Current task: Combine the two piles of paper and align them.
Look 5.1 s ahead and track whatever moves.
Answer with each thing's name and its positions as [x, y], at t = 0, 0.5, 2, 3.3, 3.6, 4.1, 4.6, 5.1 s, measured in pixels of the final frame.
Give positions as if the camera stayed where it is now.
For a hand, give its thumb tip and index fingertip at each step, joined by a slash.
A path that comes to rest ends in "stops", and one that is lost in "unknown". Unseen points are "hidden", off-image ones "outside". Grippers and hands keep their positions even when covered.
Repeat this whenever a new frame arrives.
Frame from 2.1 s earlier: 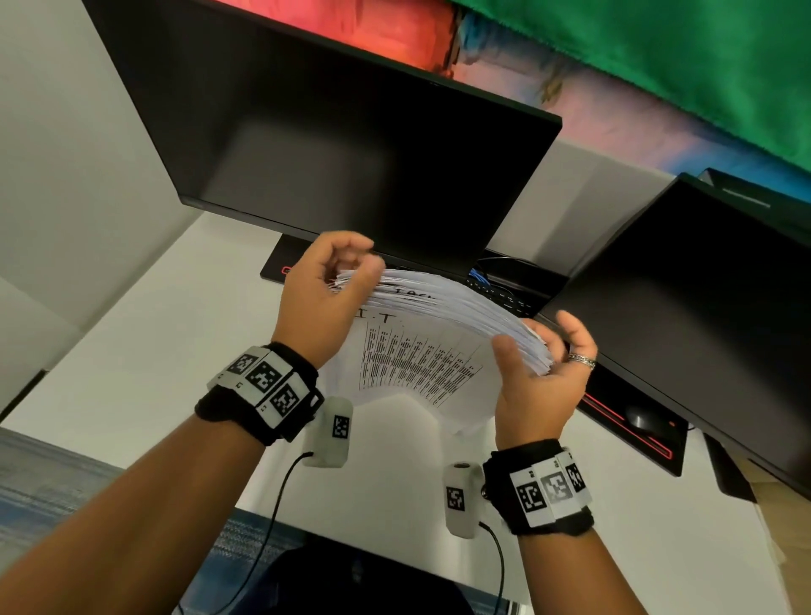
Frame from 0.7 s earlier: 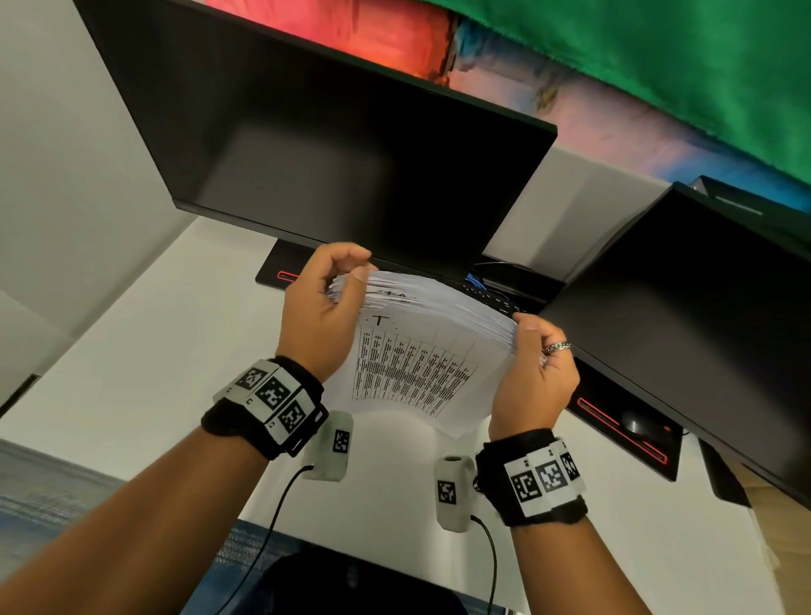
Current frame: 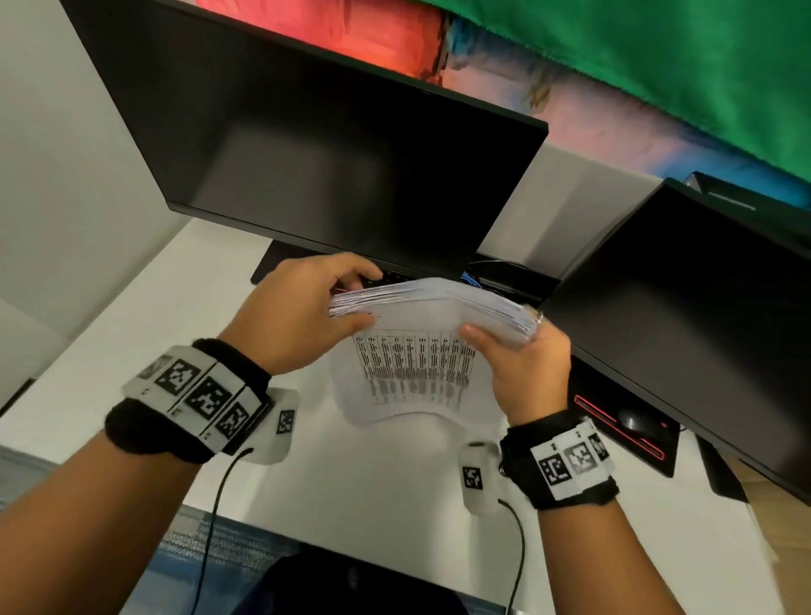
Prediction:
stack of printed white paper: [424, 349] [398, 268] [439, 345] [421, 367] [436, 346] [398, 405] [432, 341] [416, 362]
left hand: [379, 319]/[384, 278] [316, 266]/[317, 252] [390, 295]/[388, 268] [358, 362]/[352, 343] [350, 339]/[343, 333] [343, 375]/[318, 354] [334, 349]/[329, 326] [334, 314]/[324, 305]
right hand: [462, 330]/[478, 312] [474, 336]/[538, 341] [500, 342]/[528, 319] [468, 392]/[486, 374] [481, 374]/[501, 358] [456, 408]/[482, 399] [491, 384]/[510, 369] [502, 368]/[536, 348]

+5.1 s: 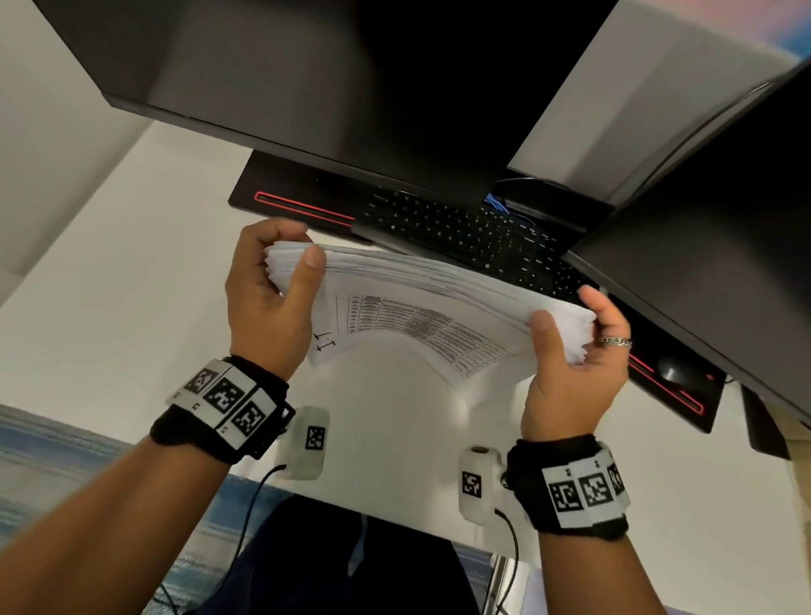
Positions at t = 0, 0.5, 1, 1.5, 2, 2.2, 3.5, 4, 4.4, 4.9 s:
stack of printed white paper: [424, 311] [421, 311] [427, 312] [427, 310] [426, 310] [425, 309] [425, 306] [427, 304] [423, 310] [439, 324]
left hand: [315, 248]/[303, 236] [317, 247]/[297, 222] [319, 239]/[308, 227] [316, 232]/[316, 225] [318, 225]/[328, 226] [318, 224]/[329, 225] [316, 231]/[319, 216] [317, 227]/[318, 213] [339, 250]/[314, 206] [370, 340]/[338, 266]
right hand: [536, 319]/[583, 295] [539, 321]/[569, 314] [529, 334]/[544, 323] [535, 330]/[539, 312] [533, 332]/[544, 324] [543, 331]/[553, 329] [554, 334]/[581, 310] [569, 334]/[588, 309] [563, 318]/[584, 300] [502, 358]/[566, 320]

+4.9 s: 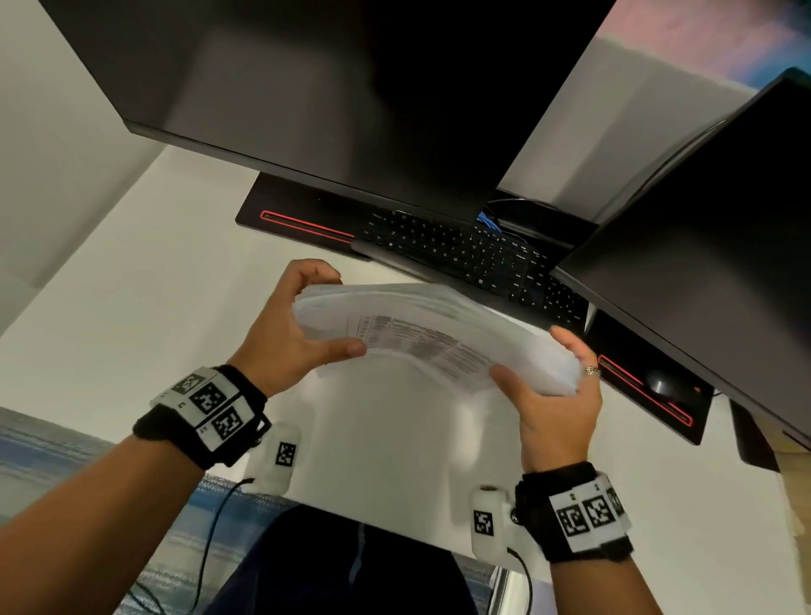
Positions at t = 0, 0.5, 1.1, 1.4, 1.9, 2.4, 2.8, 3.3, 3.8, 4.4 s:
stack of printed white paper: [431, 334] [434, 332] [407, 306] [420, 262] [449, 264] [417, 318] [415, 321] [411, 317] [413, 308] [416, 303]
left hand: [366, 348]/[337, 279] [323, 266]/[324, 242] [427, 244]/[397, 234] [317, 197]/[173, 63] [365, 263]/[369, 241] [365, 282]/[356, 251] [353, 250]/[341, 226] [354, 236]/[327, 205] [335, 213]/[323, 191] [318, 198]/[331, 181]
right hand: [491, 366]/[551, 331] [563, 343]/[568, 324] [435, 311]/[454, 280] [479, 281]/[498, 251] [469, 305]/[492, 276] [468, 317]/[510, 294] [521, 295]/[539, 285] [527, 293]/[536, 285] [521, 304]/[542, 287] [544, 290]/[545, 280]

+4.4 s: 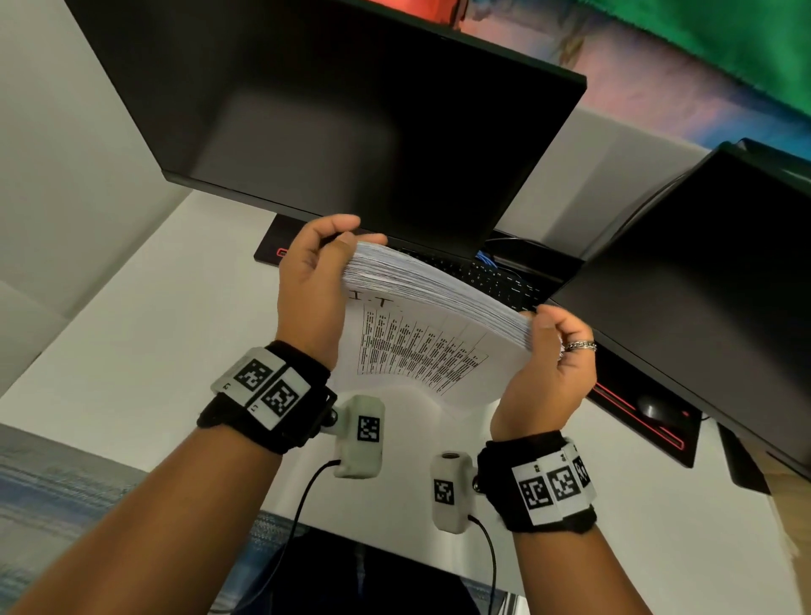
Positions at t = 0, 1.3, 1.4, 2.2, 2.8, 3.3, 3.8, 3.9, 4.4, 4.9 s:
stack of printed white paper: [428, 330] [429, 335] [431, 334] [436, 338] [410, 321] [422, 327] [424, 353] stops
left hand: [345, 240]/[356, 226] [363, 241]/[371, 224] [357, 239]/[372, 223] [404, 334]/[386, 269] [419, 277]/[413, 271] [353, 301]/[356, 278] [353, 316]/[342, 305] [346, 307]/[343, 300] [342, 298]/[350, 295] [338, 293]/[342, 286]
right hand: [539, 318]/[539, 309] [546, 323]/[538, 314] [550, 325]/[542, 312] [482, 352]/[532, 316] [445, 304]/[450, 289] [497, 337]/[507, 317] [505, 360]/[526, 348] [519, 353]/[534, 343] [538, 355]/[541, 347] [540, 355]/[538, 349]

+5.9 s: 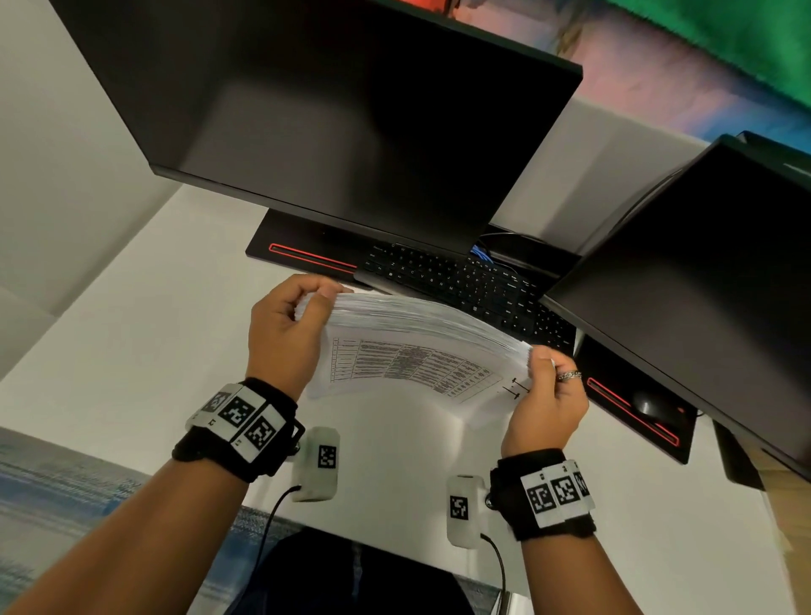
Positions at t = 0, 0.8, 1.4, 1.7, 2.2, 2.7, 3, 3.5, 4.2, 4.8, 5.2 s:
stack of printed white paper: [418, 355] [405, 355] [396, 313] [403, 318] [420, 334] [413, 318] [421, 331] [418, 323] [435, 344] [426, 340] [421, 337]
left hand: [326, 287]/[341, 291] [371, 314]/[355, 312] [353, 282]/[337, 243] [372, 315]/[345, 281] [377, 321]/[373, 296] [385, 329]/[353, 292] [385, 333]/[358, 294] [378, 313]/[369, 287] [406, 361]/[368, 296] [384, 325]/[381, 293] [377, 319]/[373, 288]
right hand: [540, 352]/[536, 348] [457, 358]/[483, 321] [447, 322]/[464, 289] [438, 345]/[456, 319] [471, 333]/[524, 294] [445, 347]/[473, 323] [507, 322]/[534, 300] [465, 331]/[501, 297] [466, 363]/[540, 300] [460, 346]/[532, 303] [458, 354]/[562, 291]

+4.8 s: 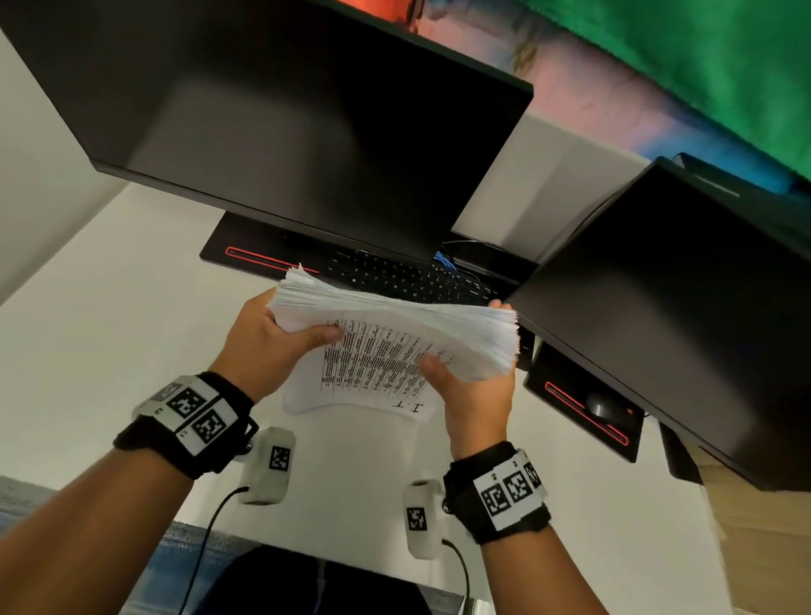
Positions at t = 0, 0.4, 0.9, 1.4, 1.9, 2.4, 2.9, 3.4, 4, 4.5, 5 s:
stack of printed white paper: [384, 349] [379, 346] [372, 348] [368, 341] [368, 335] [371, 347] [379, 356] [372, 333] [391, 342] [374, 367] [376, 368]
left hand: [341, 334]/[338, 302] [334, 328]/[330, 296] [330, 316]/[294, 289] [264, 269]/[281, 227] [279, 244]/[292, 211] [322, 329]/[314, 284] [334, 356]/[319, 331] [306, 302]/[322, 305] [313, 348]/[300, 325] [270, 320]/[286, 310] [273, 323]/[281, 325]
right hand: [417, 355]/[490, 311] [416, 363]/[517, 301] [410, 370]/[456, 336] [410, 368]/[437, 342] [411, 360]/[437, 340] [426, 358]/[452, 335] [401, 378]/[421, 361] [404, 310]/[403, 290] [441, 372]/[465, 358] [481, 368]/[486, 357] [486, 366]/[489, 354]

